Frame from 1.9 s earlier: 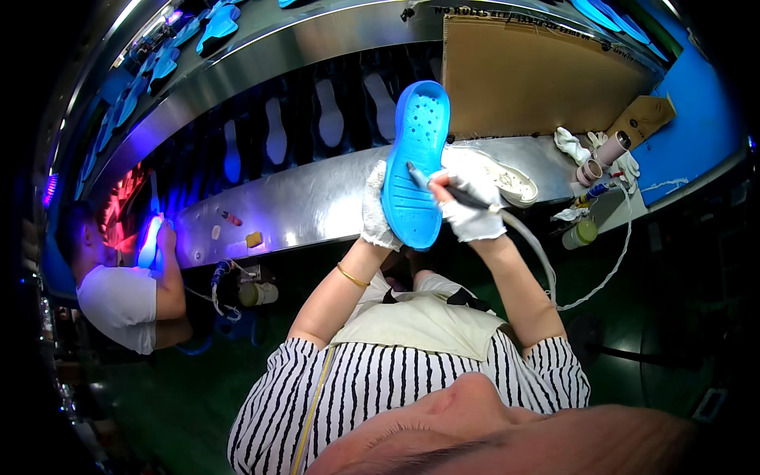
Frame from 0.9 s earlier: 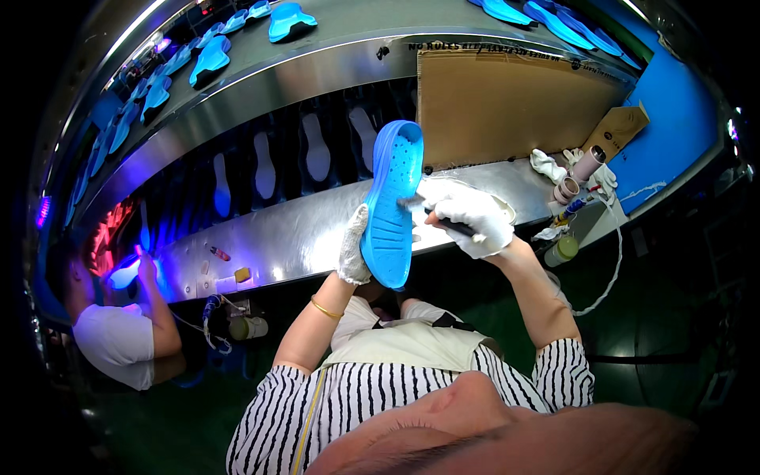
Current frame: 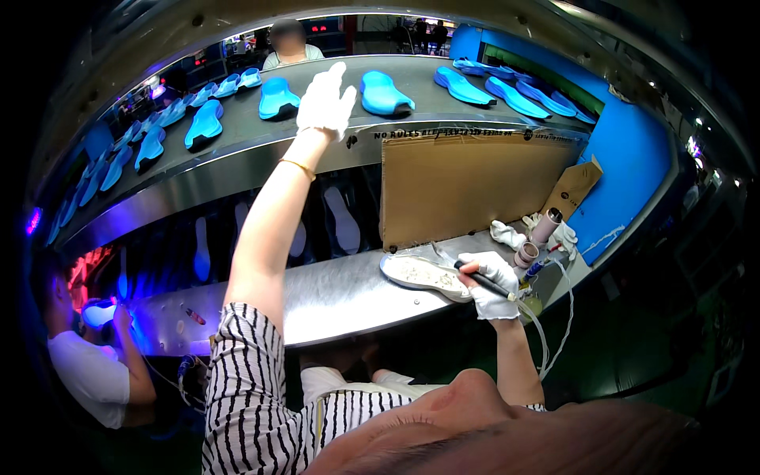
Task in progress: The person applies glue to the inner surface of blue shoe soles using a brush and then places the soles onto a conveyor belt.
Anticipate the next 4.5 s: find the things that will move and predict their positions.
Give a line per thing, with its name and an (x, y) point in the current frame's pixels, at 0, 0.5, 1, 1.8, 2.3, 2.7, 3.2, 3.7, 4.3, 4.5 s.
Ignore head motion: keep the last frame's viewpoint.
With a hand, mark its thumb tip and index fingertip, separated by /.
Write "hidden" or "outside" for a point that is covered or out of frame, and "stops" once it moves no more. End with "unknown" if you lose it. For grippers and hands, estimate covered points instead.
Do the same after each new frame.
glue brush with hose: (477, 277) (438, 288) (428, 296) (351, 318) (349, 350) (379, 358) (375, 338) (371, 346) (376, 333) (376, 338)
blue shoe sole: (278, 99) (256, 123) (250, 361) (332, 338) (319, 340) (337, 340) (289, 300) (273, 289) (342, 284) (344, 293)
left hand: (349, 91)/(342, 71) (250, 148)/(254, 127) (193, 256)/(200, 232) (285, 304)/(326, 287) (272, 304)/(326, 291) (308, 330)/(351, 326) (256, 309)/(315, 275) (239, 312)/(305, 263) (330, 274)/(349, 272) (342, 265)/(353, 271)
right hand: (460, 276)/(466, 270) (428, 290)/(435, 280) (415, 297)/(419, 286) (335, 320)/(339, 311) (342, 352)/(340, 348) (367, 364)/(370, 359) (359, 345)/(363, 340) (359, 355)/(363, 348) (369, 347)/(367, 343) (367, 352)/(366, 348)

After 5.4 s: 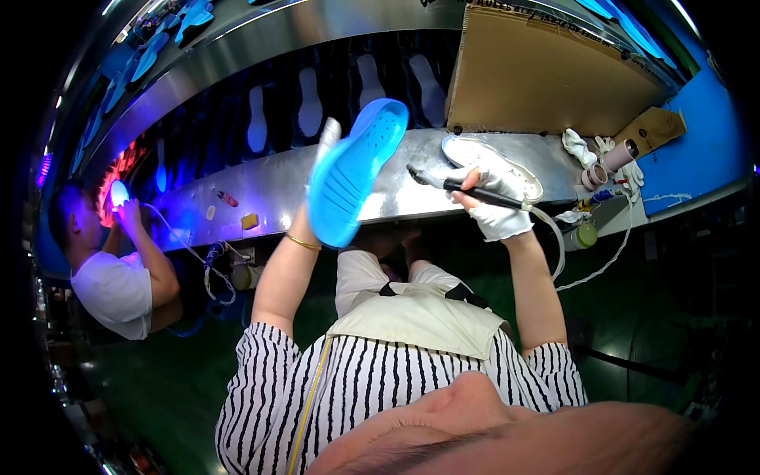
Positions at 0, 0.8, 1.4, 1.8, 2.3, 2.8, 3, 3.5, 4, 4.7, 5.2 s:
glue brush with hose: (470, 191) (438, 229) (474, 195) (452, 216) (439, 228) (451, 230) (439, 220) (451, 208) (475, 210) (444, 216) (433, 208)
blue shoe sole: (355, 172) (409, 190) (410, 170) (391, 137) (379, 123) (398, 118) (424, 125) (450, 168) (446, 176) (418, 145) (407, 152)
left hand: (337, 127)/(379, 125) (368, 161)/(415, 157) (346, 176)/(423, 163) (337, 163)/(399, 140) (325, 147)/(385, 122) (339, 125)/(397, 119) (361, 118)/(411, 124) (430, 138)/(449, 156) (422, 141)/(446, 158) (377, 151)/(416, 144) (378, 163)/(407, 153)
right hand: (455, 198)/(466, 191) (422, 224)/(426, 209) (453, 201)/(459, 191) (433, 222)/(435, 215) (423, 236)/(422, 228) (436, 241)/(437, 231) (434, 226)/(432, 221) (440, 224)/(440, 217) (462, 221)/(464, 216) (427, 212)/(430, 207) (412, 210)/(414, 205)

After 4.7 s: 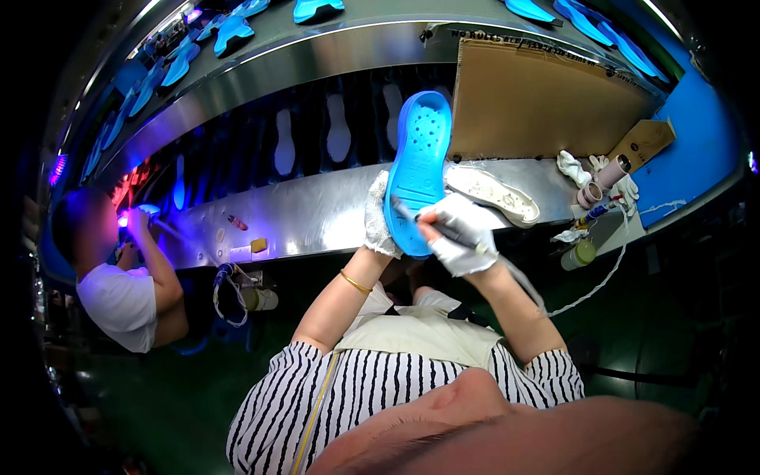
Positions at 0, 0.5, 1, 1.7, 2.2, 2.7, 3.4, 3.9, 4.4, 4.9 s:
glue brush with hose: (442, 229) (432, 222) (472, 193) (543, 224) (505, 207) (484, 218) (442, 219) (425, 269) (445, 252) (433, 258)
blue shoe sole: (418, 170) (408, 177) (416, 172) outside outside outside outside outside hidden hidden
blue shoe sole: (316, 8) (316, 8) (316, 8) (316, 8) (331, 8) (358, 266) (409, 244) (395, 248) (395, 220) (349, 178)
left hand: (381, 175)/(416, 168) (382, 186)/(409, 177) (378, 166)/(423, 169) outside (301, 32)/(290, 21) (324, 147)/(364, 177) (355, 200)/(406, 192) (346, 201)/(407, 199) (348, 210)/(416, 202) (300, 196)/(377, 151)
right hand: (426, 226)/(429, 221) (413, 224)/(414, 220) (455, 194)/(456, 183) (528, 219)/(535, 212) (487, 212)/(496, 203) (477, 218)/(488, 211) (418, 223)/(425, 209) (412, 270)/(417, 260) (432, 258)/(435, 255) (423, 259)/(425, 252)

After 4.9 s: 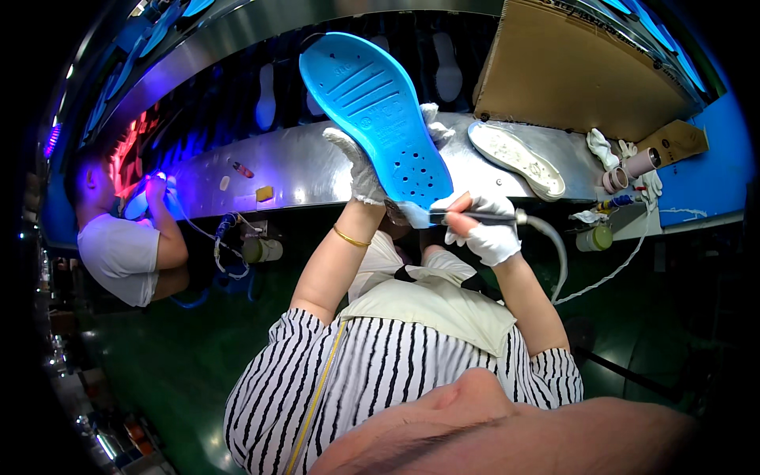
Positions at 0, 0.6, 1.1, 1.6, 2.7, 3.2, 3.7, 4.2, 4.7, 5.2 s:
glue brush with hose: (461, 217) (472, 205) (468, 207) (491, 190) (480, 198) (455, 218) (492, 187) (456, 224) (473, 205) (469, 214)
blue shoe sole: (378, 121) (446, 128) (455, 144) (444, 150) (446, 189) (422, 168) (438, 157) (425, 110) (428, 105) (463, 116)
left hand: (321, 137)/(411, 96) (393, 130)/(449, 120) (460, 105)/(463, 125) (458, 106)/(463, 125) (413, 151)/(452, 151) (381, 132)/(432, 131) (381, 151)/(443, 145) (363, 138)/(424, 125) (367, 117)/(426, 109) (398, 103)/(443, 114)
right hand: (450, 218)/(452, 210) (460, 218)/(465, 209) (457, 218)/(457, 212) (474, 200)/(473, 195) (462, 194)/(471, 182) (443, 221)/(445, 208) (471, 192)/(479, 183) (441, 223)/(443, 217) (454, 216)/(454, 210) (460, 220)/(462, 214)

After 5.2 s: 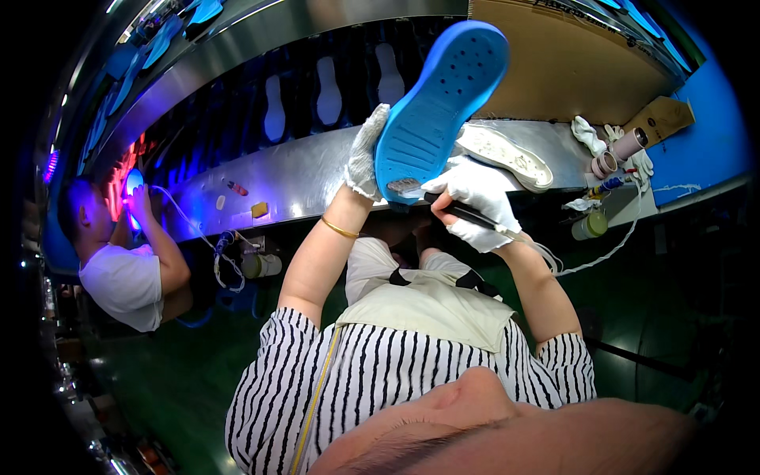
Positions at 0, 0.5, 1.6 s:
glue brush with hose: (451, 207) (464, 191) (473, 174)
blue shoe sole: (436, 113) (460, 154) (430, 134)
left hand: (375, 108)/(419, 114) (439, 125)/(459, 141) (387, 132)/(427, 129)
right hand: (444, 214)/(445, 207) (453, 206)/(452, 200) (449, 178)/(449, 174)

